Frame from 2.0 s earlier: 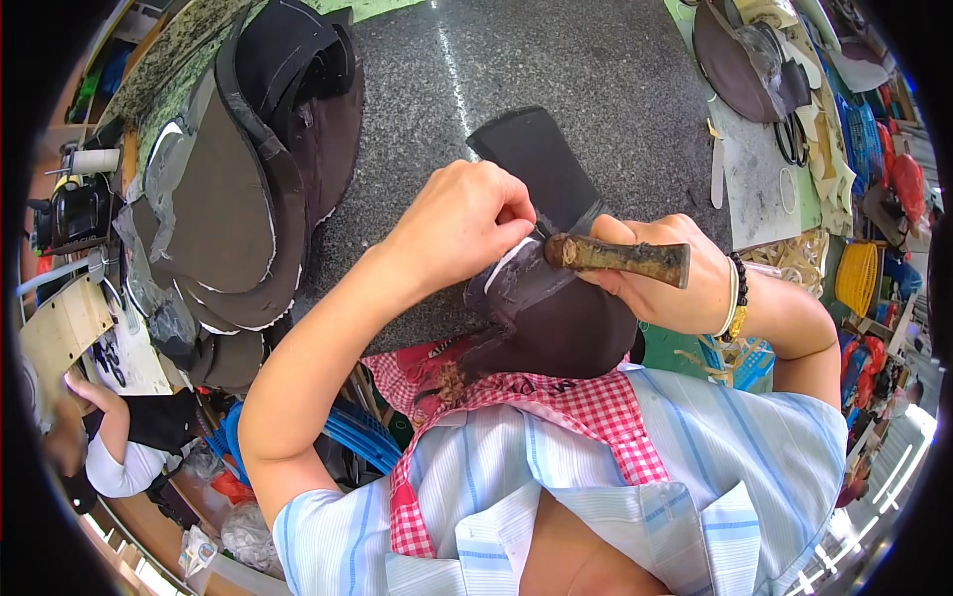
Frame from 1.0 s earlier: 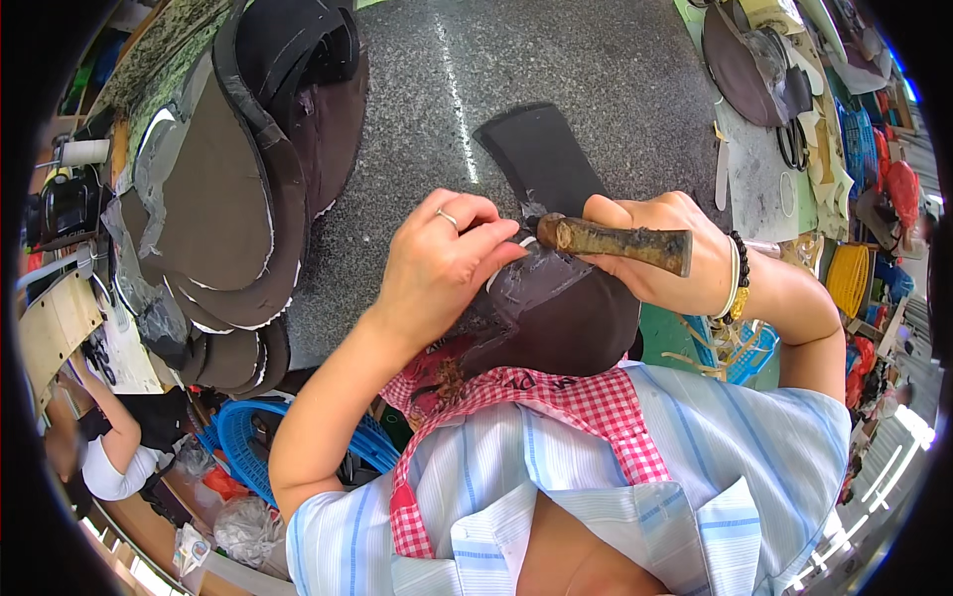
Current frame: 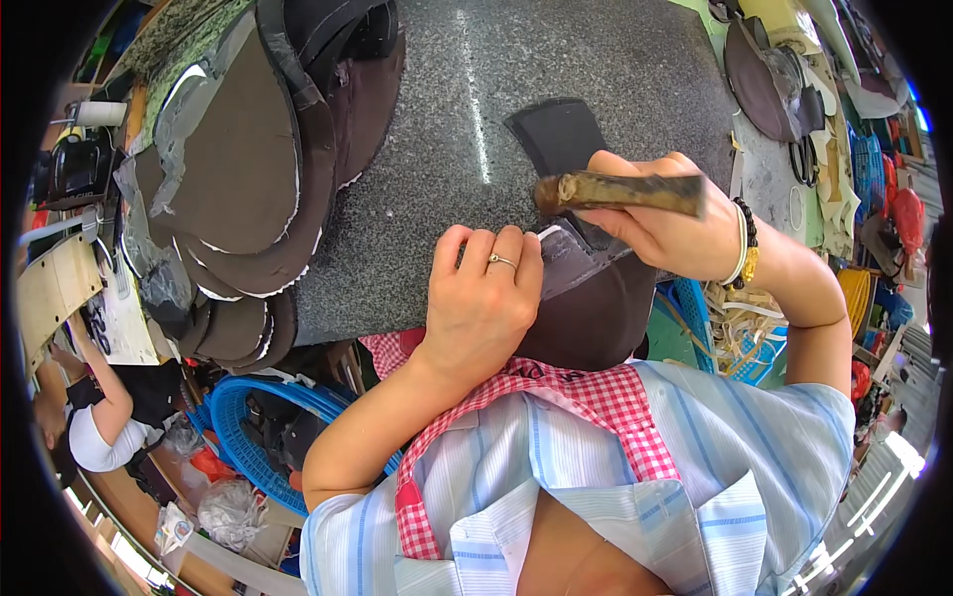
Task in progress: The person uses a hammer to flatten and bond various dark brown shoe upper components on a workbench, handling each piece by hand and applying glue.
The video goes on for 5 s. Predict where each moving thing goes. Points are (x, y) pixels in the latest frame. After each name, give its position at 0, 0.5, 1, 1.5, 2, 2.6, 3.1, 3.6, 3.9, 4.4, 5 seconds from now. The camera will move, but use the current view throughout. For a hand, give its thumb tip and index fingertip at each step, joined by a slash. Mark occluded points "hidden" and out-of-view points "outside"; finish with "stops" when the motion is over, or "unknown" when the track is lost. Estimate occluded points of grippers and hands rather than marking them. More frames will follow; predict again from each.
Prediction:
wooden-handled hammer: (618, 194) (591, 238) (575, 265) (638, 164) (610, 151) (594, 154) (584, 133) (783, 111) (808, 147) (774, 112) (764, 39)
dark brown shoe upper: (578, 271) (578, 278) (574, 288) (564, 252) (569, 251) (570, 257) (571, 252) (226, 143) stops
dark brown shoe upper: (770, 83) (770, 83) (770, 83) (770, 83) (770, 83) (770, 83) (770, 83) (770, 83) (745, 88) (717, 72) (749, 255)
left hand: (518, 272)/(528, 238) (512, 280)/(513, 260) (507, 278)/(506, 270) (518, 195)/(513, 156) (517, 205)/(525, 185) (520, 207)/(517, 188) (536, 214)/(525, 179) (125, 172)/(89, 160) (561, 94)/(581, 21) (622, 166)/(656, 125) (707, 270)/(722, 239)
right hand: (589, 233)/(590, 207) (572, 258)/(575, 224) (562, 265)/(548, 236) (616, 189)/(603, 175) (584, 177)/(582, 155) (576, 187)/(568, 162) (577, 155)/(573, 131) (785, 63)/(793, 78) (796, 77)/(801, 90) (753, 56)/(764, 67) (736, 46)/(768, 37)

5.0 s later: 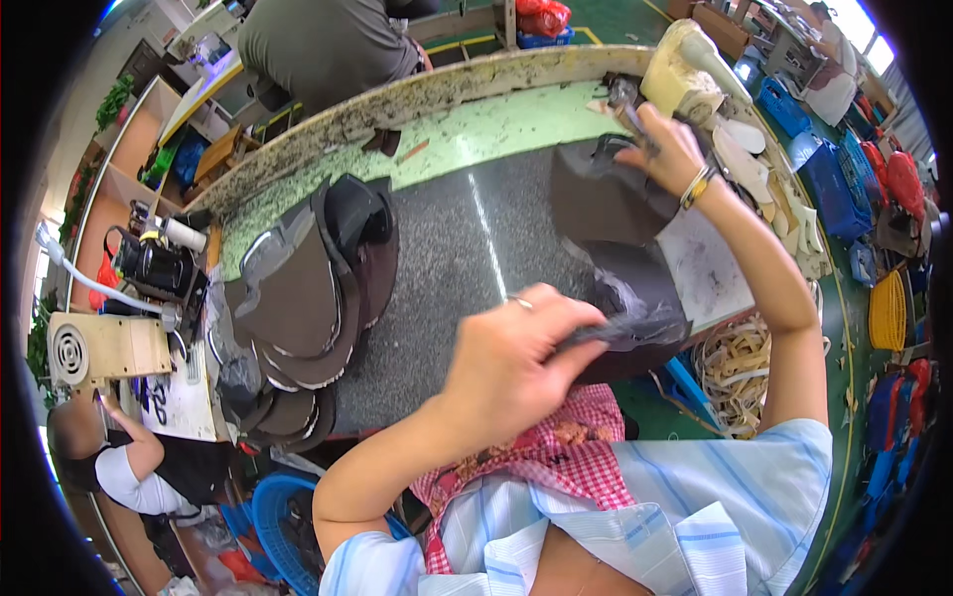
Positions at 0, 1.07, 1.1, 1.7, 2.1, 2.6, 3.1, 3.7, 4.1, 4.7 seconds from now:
wooden-handled hammer: (637, 128) (563, 350) (562, 353) (568, 305) (556, 321) (551, 303) (534, 315) (525, 322) (519, 342) (541, 287)
dark brown shoe upper: (625, 316) (528, 374) (531, 376) (535, 368) (536, 368) (545, 367) (543, 369) (544, 374) (545, 376) (528, 371)
left hand: (584, 339)/(583, 313) (498, 341)/(499, 320) (504, 337)/(503, 320) (495, 345)/(500, 331) (494, 342)/(495, 323) (500, 355)/(498, 339) (490, 369)/(493, 346) (482, 388)/(483, 368) (481, 379)/(477, 369) (476, 329)/(468, 307)
right hand: (619, 150)/(641, 124) (550, 369)/(550, 344) (550, 371)/(552, 344) (548, 333)/(537, 322) (541, 338)/(539, 327) (532, 333)/(524, 318) (516, 336)/(516, 320) (523, 350)/(514, 327) (515, 362)/(506, 339) (527, 318)/(522, 300)

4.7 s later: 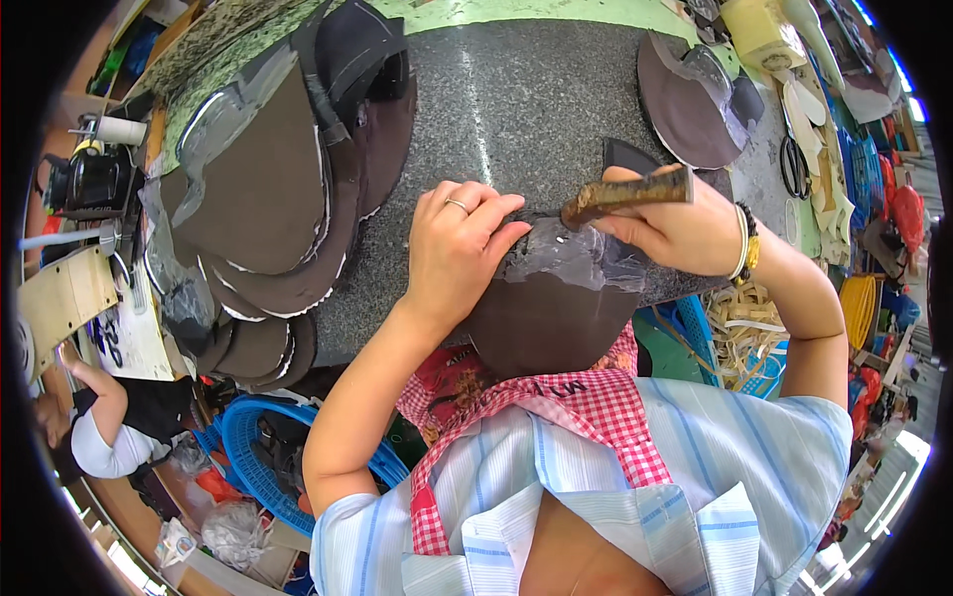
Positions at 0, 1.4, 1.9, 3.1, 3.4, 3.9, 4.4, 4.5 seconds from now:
wooden-handled hammer: (625, 195) (589, 180) (619, 160) (756, 126) (657, 151) (626, 298) (651, 235) (641, 234)
dark brown shoe upper: (560, 283) (566, 285) (567, 285) (334, 241) stops
dark brown shoe upper: (695, 101) (695, 101) (695, 101) (653, 182) (586, 278) (571, 298) (582, 289) (580, 288)
left hand: (516, 227)/(513, 198) (520, 242)/(518, 232) (530, 249)/(511, 221) (561, 200)/(524, 68) (555, 245)/(539, 192) (531, 262)/(522, 238) (528, 267)/(524, 249) (536, 255)/(537, 236)
right hand: (602, 231)/(595, 205) (562, 217)/(555, 190) (596, 186)/(588, 165) (709, 141)/(715, 97) (635, 174)/(660, 137) (612, 312)/(617, 286) (621, 257)/(607, 238) (619, 255)/(604, 235)

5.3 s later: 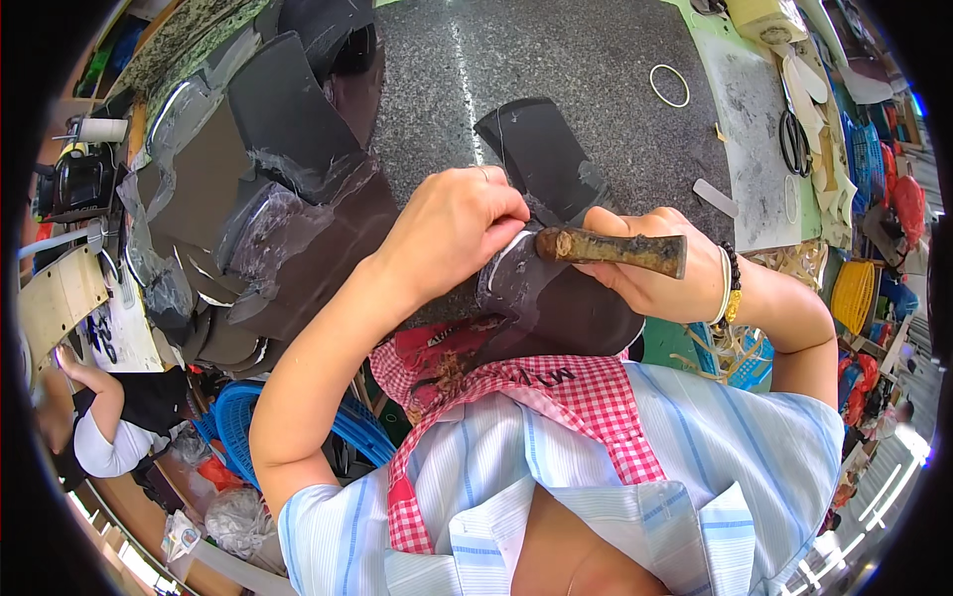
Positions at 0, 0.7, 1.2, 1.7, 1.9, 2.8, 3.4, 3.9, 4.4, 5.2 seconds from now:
wooden-handled hammer: (610, 250) (602, 227) (599, 203) (591, 197) (581, 195) (558, 235) (554, 230) (628, 171) (598, 169) (584, 159)
dark brown shoe upper: (557, 274) (560, 267) (564, 263) (565, 263) (568, 265) (562, 275) (564, 274) (565, 259) stops
left hand: (515, 223)/(518, 213) (507, 231)/(515, 211) (506, 250)/(516, 228) (504, 257)/(503, 237) (503, 262)/(508, 240) (496, 284)/(495, 267) (487, 264)/(482, 257) (516, 204)/(514, 181) (519, 215)/(521, 193) (519, 217)/(515, 203)
right hand: (588, 269)/(587, 245) (579, 245)/(581, 220) (580, 231)/(578, 202) (571, 225)/(570, 200) (564, 229)/(557, 207) (563, 257)/(545, 223) (550, 247)/(541, 223) (609, 199)/(595, 182) (582, 193)/(578, 175) (564, 194)/(571, 162)

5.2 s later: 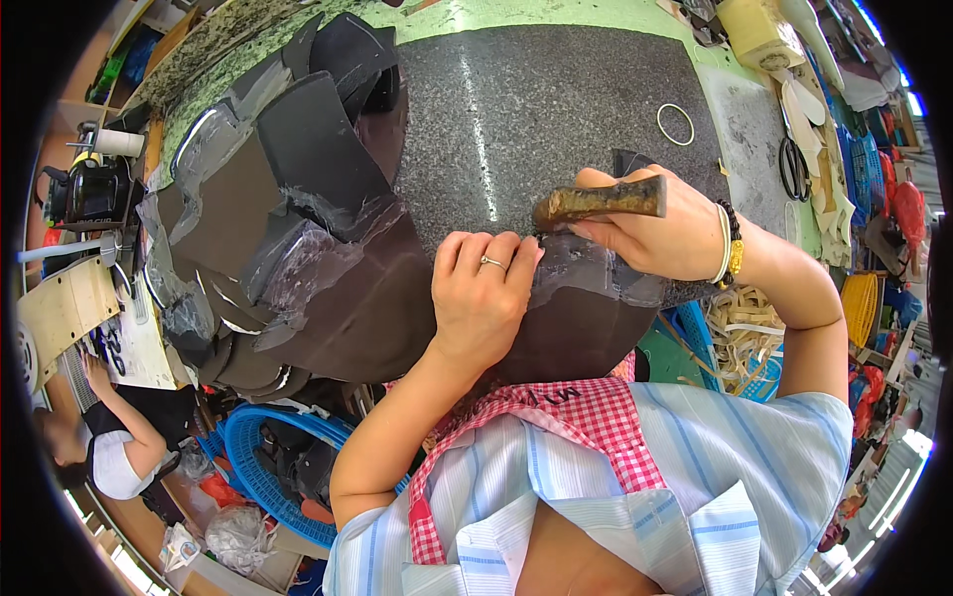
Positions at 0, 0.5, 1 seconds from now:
wooden-handled hammer: (599, 203) (592, 222) (587, 237)

